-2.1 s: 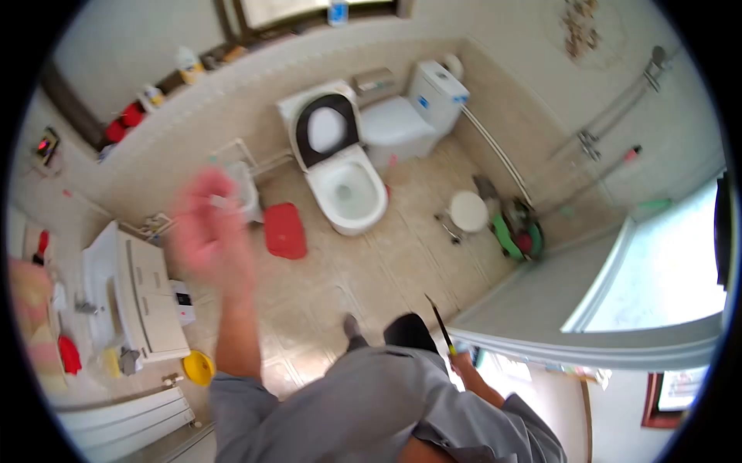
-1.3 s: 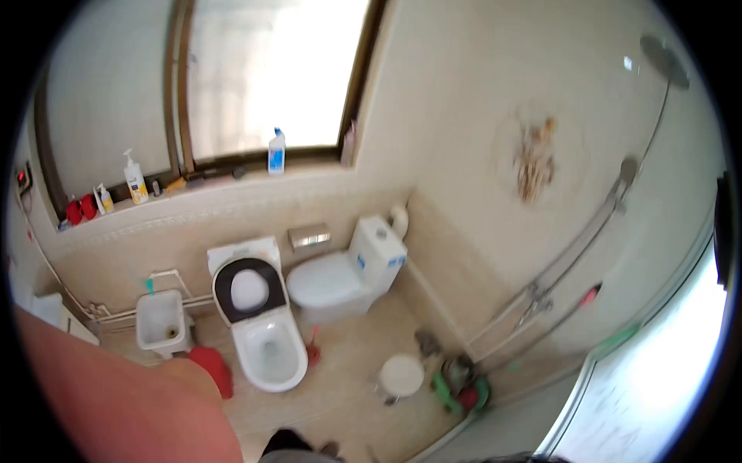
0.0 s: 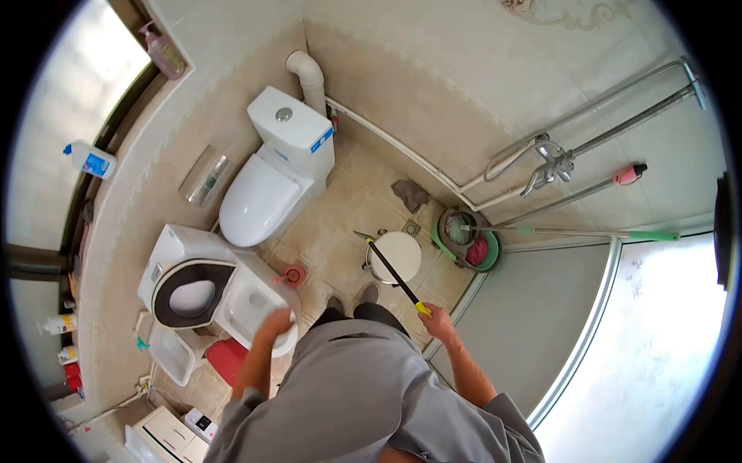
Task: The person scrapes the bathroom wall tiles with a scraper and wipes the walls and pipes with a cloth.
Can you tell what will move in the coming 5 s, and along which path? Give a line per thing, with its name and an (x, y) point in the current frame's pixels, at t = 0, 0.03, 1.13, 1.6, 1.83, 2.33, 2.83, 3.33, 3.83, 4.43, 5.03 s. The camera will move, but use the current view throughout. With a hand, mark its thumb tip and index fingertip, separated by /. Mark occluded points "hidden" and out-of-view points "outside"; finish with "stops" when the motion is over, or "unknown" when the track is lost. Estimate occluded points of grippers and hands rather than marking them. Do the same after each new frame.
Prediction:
long black scraper with yellow grip: (394, 274) (394, 269) (368, 146) (348, 153) (342, 164) (357, 182) (371, 161) (374, 128) (363, 122) stops
left hand: (295, 318)/(296, 305) (297, 330)/(296, 319) (325, 209)/(326, 212) (344, 195)/(342, 192) (340, 185)/(338, 178) (361, 196)/(362, 197) (369, 204)/(370, 197) (357, 178)/(359, 186) (341, 172)/(338, 180) stops
right hand: (419, 313)/(423, 303) (420, 307)/(423, 297) (386, 153)/(389, 153) (348, 163)/(349, 168) (342, 178)/(342, 182) (358, 200)/(361, 208) (371, 151)/(365, 151) (380, 106)/(376, 109) (371, 99)/(370, 104) stops

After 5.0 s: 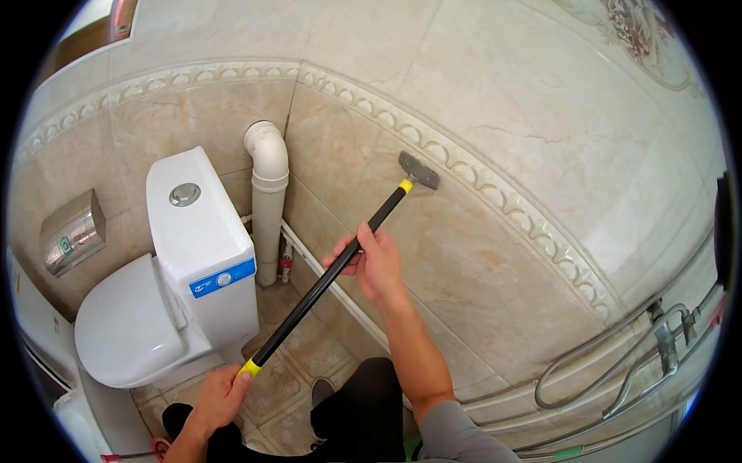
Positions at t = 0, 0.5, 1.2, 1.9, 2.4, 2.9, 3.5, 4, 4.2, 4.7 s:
long black scraper with yellow grip: (332, 273) (311, 270) (315, 266) (310, 267) (317, 278) (311, 262) (315, 262) (313, 275) (306, 294) (299, 303)
left hand: (248, 375)/(240, 387) (252, 361)/(251, 383) (291, 361)/(289, 370) (284, 360)/(281, 365) (281, 363)/(276, 367) (261, 341)/(254, 345) (267, 345)/(261, 348) (267, 355)/(262, 356) (262, 365)/(258, 368) (257, 370)/(253, 376)
right hand: (364, 224)/(355, 236) (335, 217)/(333, 228) (330, 214)/(322, 222) (326, 212)/(321, 223) (329, 231)/(330, 241) (323, 223)/(327, 230) (327, 224)/(329, 232) (323, 237)/(326, 244) (315, 260)/(318, 267) (309, 269)/(312, 275)

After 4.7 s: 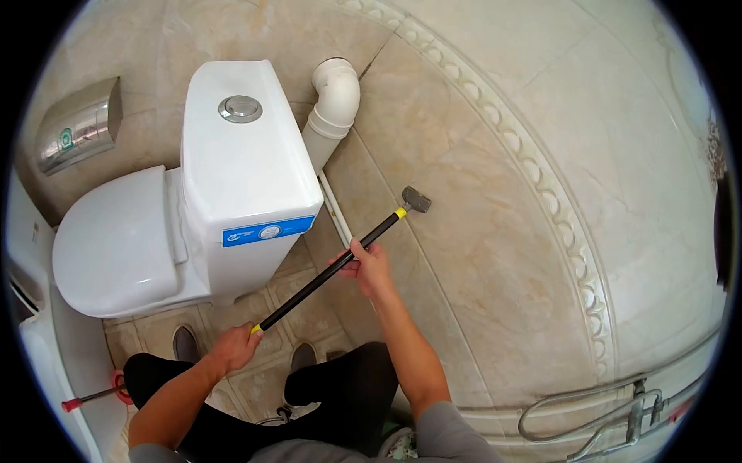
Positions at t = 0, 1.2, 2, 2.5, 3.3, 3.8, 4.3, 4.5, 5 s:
long black scraper with yellow grip: (330, 270) (329, 272) (335, 272) (336, 278) (407, 299) (420, 313) (448, 344) (463, 355) (480, 333)
left hand: (259, 332)/(252, 336) (260, 336)/(252, 343) (266, 339)/(258, 346) (271, 346)/(261, 352) unknown
right hand: (354, 237)/(353, 244) (356, 233)/(354, 243) (362, 235)/(359, 243) (362, 239)/(360, 247) (452, 255)/(440, 261) (454, 280)/(443, 286) (477, 319)/(468, 320) (483, 333)/(474, 333) (527, 296)/(515, 296)

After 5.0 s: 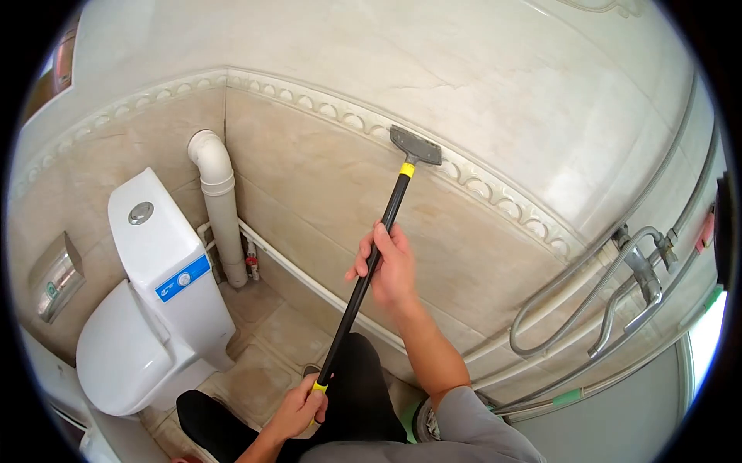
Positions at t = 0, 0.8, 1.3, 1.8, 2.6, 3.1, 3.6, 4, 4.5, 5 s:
long black scraper with yellow grip: (365, 278) (330, 269) (340, 277) (343, 279) (365, 293) (384, 295) (383, 295) (407, 312) (449, 342) (451, 339)
left hand: (320, 391)/(328, 382) (271, 385)/(275, 381) (279, 391)/(283, 385) (283, 392)/(288, 389) (295, 399)/(297, 397) (318, 407)/(323, 398) (310, 407)/(318, 405) (322, 406)/(324, 400) (353, 413)/(353, 402) (349, 407)/(348, 394)
right hand: (380, 225)/(374, 230) (351, 207)/(346, 218) (361, 224)/(356, 232) (362, 224)/(359, 231) (390, 251)/(382, 248) (407, 248)/(399, 248) (405, 246)/(399, 248) (436, 280)/(420, 274) (488, 320)/(471, 313) (493, 319)/(476, 311)

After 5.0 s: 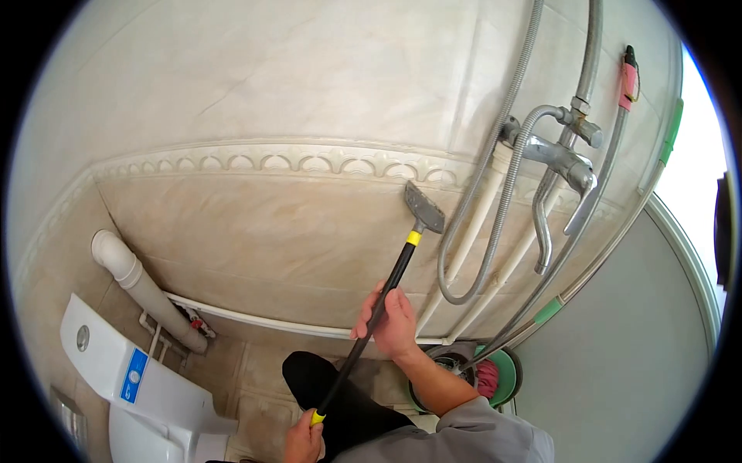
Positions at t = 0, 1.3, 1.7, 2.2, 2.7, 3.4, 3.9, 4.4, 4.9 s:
long black scraper with yellow grip: (372, 323) (385, 311) (388, 306) (376, 316) (378, 310) (371, 330) (421, 319) (429, 320) (427, 319)
left hand: (321, 423)/(317, 410) (335, 421)/(328, 408) (333, 418)/(328, 404) (332, 423)/(326, 409) (334, 423)/(328, 410) (316, 427)/(312, 416) (327, 407)/(322, 394) (337, 413)/(333, 397) (333, 414)/(329, 398)
right hand: (398, 289)/(377, 287) (416, 273)/(387, 264) (420, 270)/(391, 261) (407, 278)/(378, 271) (408, 276)/(378, 267) (402, 301)/(379, 303) (456, 297)/(435, 284) (462, 295)/(445, 283) (458, 293)/(442, 283)

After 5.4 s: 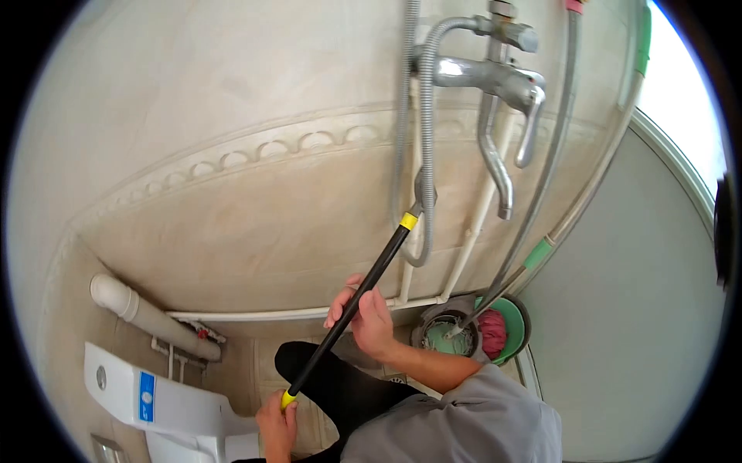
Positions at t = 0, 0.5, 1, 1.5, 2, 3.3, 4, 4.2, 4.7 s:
long black scraper with yellow grip: (352, 309) (256, 329) (244, 293) (214, 281) (220, 273) (188, 259) (168, 259) (161, 257) (162, 271)
left hand: (291, 403)/(283, 394) (302, 433)/(312, 429) (275, 405)/(269, 387) (269, 417)/(262, 412) (267, 412)/(263, 408) (261, 416)/(260, 413) stops
right hand: (369, 290)/(348, 283) (237, 306)/(232, 307) (227, 282)/(227, 251) (196, 271)/(197, 231) (201, 269)/(198, 226) (168, 254)/(159, 215) (144, 252)/(140, 220) (133, 252)/(131, 220) (132, 263)/(129, 231)

